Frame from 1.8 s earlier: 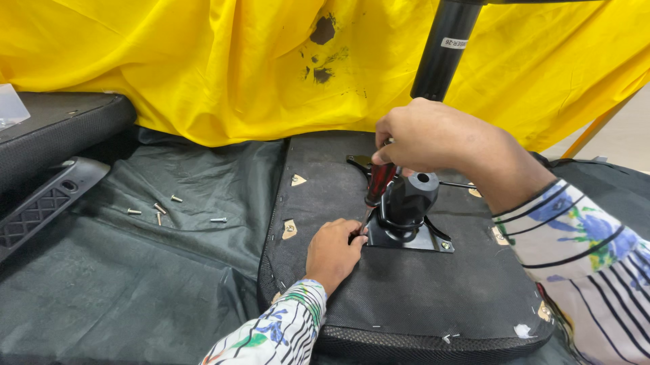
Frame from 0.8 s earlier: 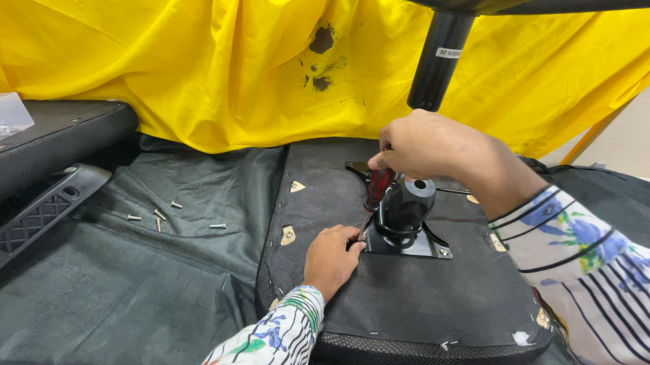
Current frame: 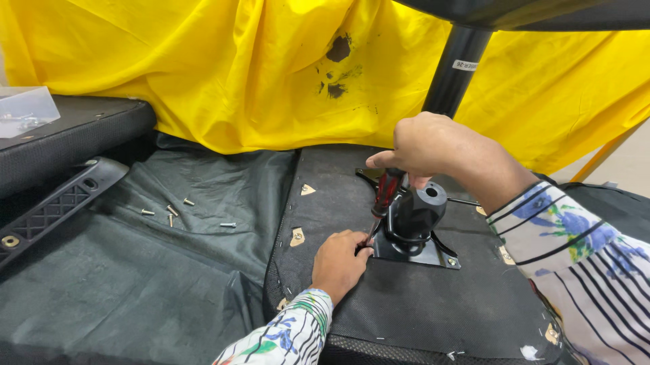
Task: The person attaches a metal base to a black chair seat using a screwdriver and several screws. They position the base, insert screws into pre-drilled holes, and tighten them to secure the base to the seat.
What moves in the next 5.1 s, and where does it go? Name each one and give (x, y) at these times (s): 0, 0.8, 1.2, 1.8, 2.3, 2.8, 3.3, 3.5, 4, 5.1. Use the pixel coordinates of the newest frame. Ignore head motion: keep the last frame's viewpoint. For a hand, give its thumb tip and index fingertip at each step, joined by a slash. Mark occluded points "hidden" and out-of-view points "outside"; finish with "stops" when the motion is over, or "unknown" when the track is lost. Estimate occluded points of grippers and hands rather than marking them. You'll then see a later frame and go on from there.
right hand: (368, 167)/(417, 178) (385, 176)/(381, 158) (395, 164)/(421, 169) (416, 158)/(403, 155) (385, 160)/(413, 167) (384, 162)/(433, 183) (377, 163)/(415, 179) (380, 169)/(407, 168) (402, 168)/(412, 166) (383, 168)/(411, 167)

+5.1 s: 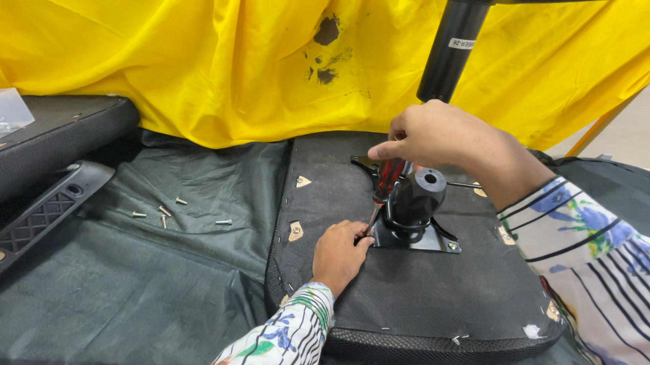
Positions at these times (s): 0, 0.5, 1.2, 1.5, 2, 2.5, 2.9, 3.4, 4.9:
right hand: (377, 155)/(405, 152) (414, 157)/(416, 154) (396, 167)/(392, 151) (372, 151)/(424, 169) (400, 160)/(408, 151) (406, 158)/(406, 149) (389, 151)/(432, 149) (394, 157)/(391, 148) (380, 154)/(423, 168)

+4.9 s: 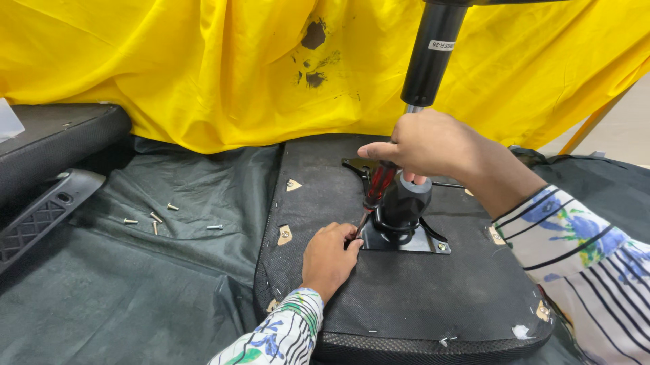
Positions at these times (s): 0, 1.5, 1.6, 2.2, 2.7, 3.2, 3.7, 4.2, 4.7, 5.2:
right hand: (366, 155)/(410, 168) (383, 175)/(363, 154) (376, 180)/(367, 163) (377, 177)/(371, 160) (365, 166)/(363, 145) (369, 155)/(406, 158) (377, 152)/(420, 159) (378, 156)/(416, 164) (387, 163)/(388, 150) (363, 135)/(405, 161)

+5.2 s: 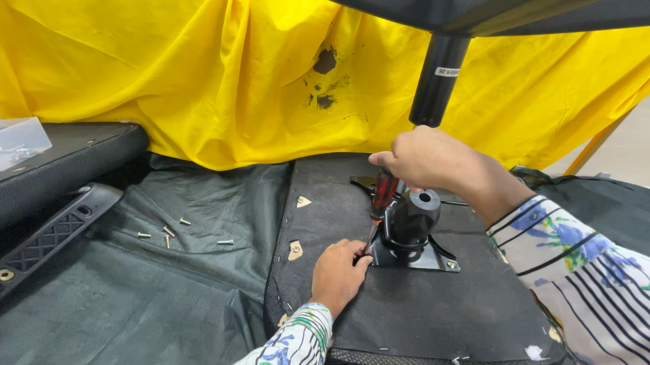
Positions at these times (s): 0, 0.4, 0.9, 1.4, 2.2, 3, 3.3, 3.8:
right hand: (371, 158)/(413, 183) (399, 190)/(379, 171) (376, 165)/(417, 188) (386, 185)/(396, 176) (386, 178)/(403, 174) (387, 181)/(419, 183) (377, 177)/(400, 181) (381, 173)/(418, 174)

